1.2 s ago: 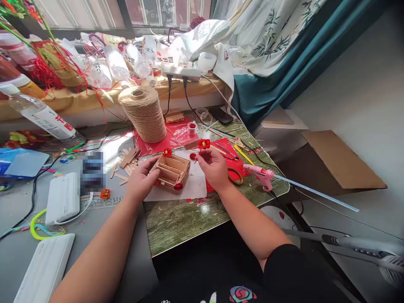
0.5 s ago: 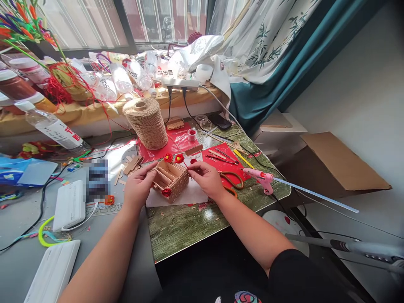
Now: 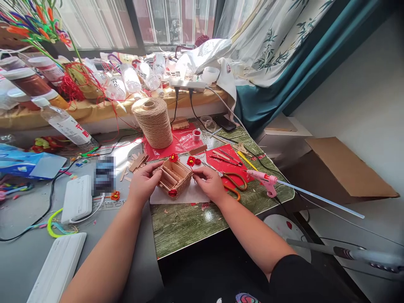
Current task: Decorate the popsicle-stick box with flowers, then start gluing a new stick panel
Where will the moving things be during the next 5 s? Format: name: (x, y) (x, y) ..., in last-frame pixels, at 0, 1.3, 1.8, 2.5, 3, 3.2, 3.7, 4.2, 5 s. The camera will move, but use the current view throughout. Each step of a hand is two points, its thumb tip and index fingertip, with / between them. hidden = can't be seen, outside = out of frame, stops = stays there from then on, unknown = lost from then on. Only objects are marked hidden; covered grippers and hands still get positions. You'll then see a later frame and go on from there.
twine-wrapped popsicle-stick box: (174, 178) (175, 174) (173, 176) (177, 171) (167, 161) (167, 160) (172, 163) (170, 161) (169, 159)
red flower with yellow center: (192, 161) (198, 157) (199, 170) (215, 167) (199, 189) (201, 189) (195, 161) (189, 169) (189, 173)
left hand: (163, 171)/(163, 163) (163, 169)/(163, 163) (164, 194)/(164, 162) (173, 182)/(166, 161) (165, 167)/(159, 157) (167, 170)/(164, 159) (172, 174)/(157, 155) (172, 173)/(153, 155) (169, 169)/(151, 153)
right hand: (195, 176)/(191, 172) (193, 168)/(194, 166) (190, 177)/(189, 173) (198, 169)/(199, 168) (190, 182)/(187, 180) (191, 181)/(188, 178) (189, 176)/(190, 174) (178, 168)/(178, 166) (179, 173)/(177, 173)

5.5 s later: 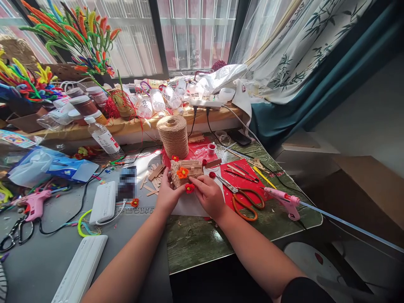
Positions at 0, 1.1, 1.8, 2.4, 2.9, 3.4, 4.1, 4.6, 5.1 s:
twine-wrapped popsicle-stick box: (187, 172) (178, 169) (182, 170) (179, 170) (179, 170) (181, 171) (184, 173) hidden hidden
red flower with yellow center: (189, 188) (194, 181) (187, 183) (195, 179) (198, 183) (202, 184) (196, 185) (188, 191) (190, 190)
left hand: (188, 183)/(170, 166) (176, 177)/(162, 166) (183, 180)/(164, 166) (182, 180)/(159, 165) (181, 179)/(159, 165) (176, 182)/(168, 166) (184, 190)/(174, 167) unknown
right hand: (196, 187)/(189, 177) (191, 189)/(186, 189) (190, 186)/(191, 192) (195, 189)/(192, 187) (197, 182)/(192, 192) (199, 188)/(200, 181) (194, 189)/(196, 186) (190, 194)/(186, 191) (193, 188)/(191, 188)

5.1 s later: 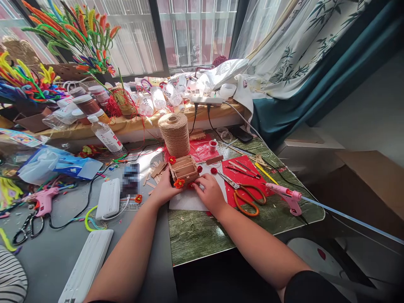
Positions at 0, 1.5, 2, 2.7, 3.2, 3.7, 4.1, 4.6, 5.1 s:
red flower with yellow center: (191, 186) hidden hidden (196, 194) (201, 197) (198, 193) stops
orange-handled scissors: (241, 191) (241, 191) (241, 191) (241, 191) (241, 191) (241, 191) (240, 190) (241, 191) (241, 234)
right hand: (194, 184)/(193, 184) (195, 186)/(192, 186) (195, 184)/(195, 185) (212, 201)/(205, 196) (224, 200)/(221, 198) (239, 198)/(234, 193) (254, 207)/(249, 202) (252, 207)/(251, 196) (231, 245)/(231, 242)

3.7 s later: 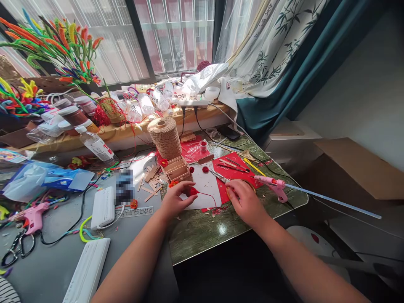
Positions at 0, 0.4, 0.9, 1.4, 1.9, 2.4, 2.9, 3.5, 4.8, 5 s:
red flower with yellow center: (191, 191) (192, 191) (191, 189) (193, 190) (193, 191) (196, 193) (201, 197) (201, 196) (194, 187) (200, 192)
orange-handled scissors: (229, 183) (231, 186) (232, 186) (231, 223) (216, 230) (213, 226) (212, 222) (212, 222) (238, 190) (241, 192)
left hand: (196, 196)/(195, 186) (197, 197)/(194, 189) (195, 192)/(194, 184) (194, 196)/(192, 190) (193, 196)/(192, 190) (196, 198)/(195, 193) (200, 202)/(202, 198) (200, 202)/(202, 197) (192, 192)/(190, 185) (198, 197)/(198, 188)
right hand: (228, 192)/(224, 188) (245, 199)/(240, 195) (243, 199)/(241, 189) (222, 234)/(224, 233) (213, 242)/(211, 243) (210, 233)/(208, 241) (208, 220)/(206, 235) (203, 224)/(208, 233) (240, 198)/(241, 193) (212, 199)/(208, 190)

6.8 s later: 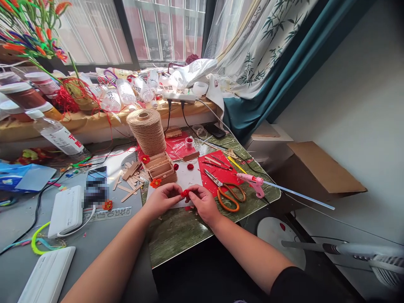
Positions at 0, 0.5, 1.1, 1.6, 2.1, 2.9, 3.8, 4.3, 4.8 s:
red flower with yellow center: (185, 194) (185, 191) (186, 193) (186, 192) (185, 188) stops
pink hot glue gun: (254, 182) (254, 182) (257, 180) (259, 174) (229, 188) (206, 199) (205, 201) (207, 199) (211, 192)
right hand: (188, 193)/(186, 192) (260, 201)/(260, 198) (250, 183)/(248, 181) (256, 188)/(250, 176) (225, 195)/(221, 192) (196, 204)/(193, 195) (194, 203)/(193, 196) (198, 205)/(196, 200) (203, 198)/(198, 190)

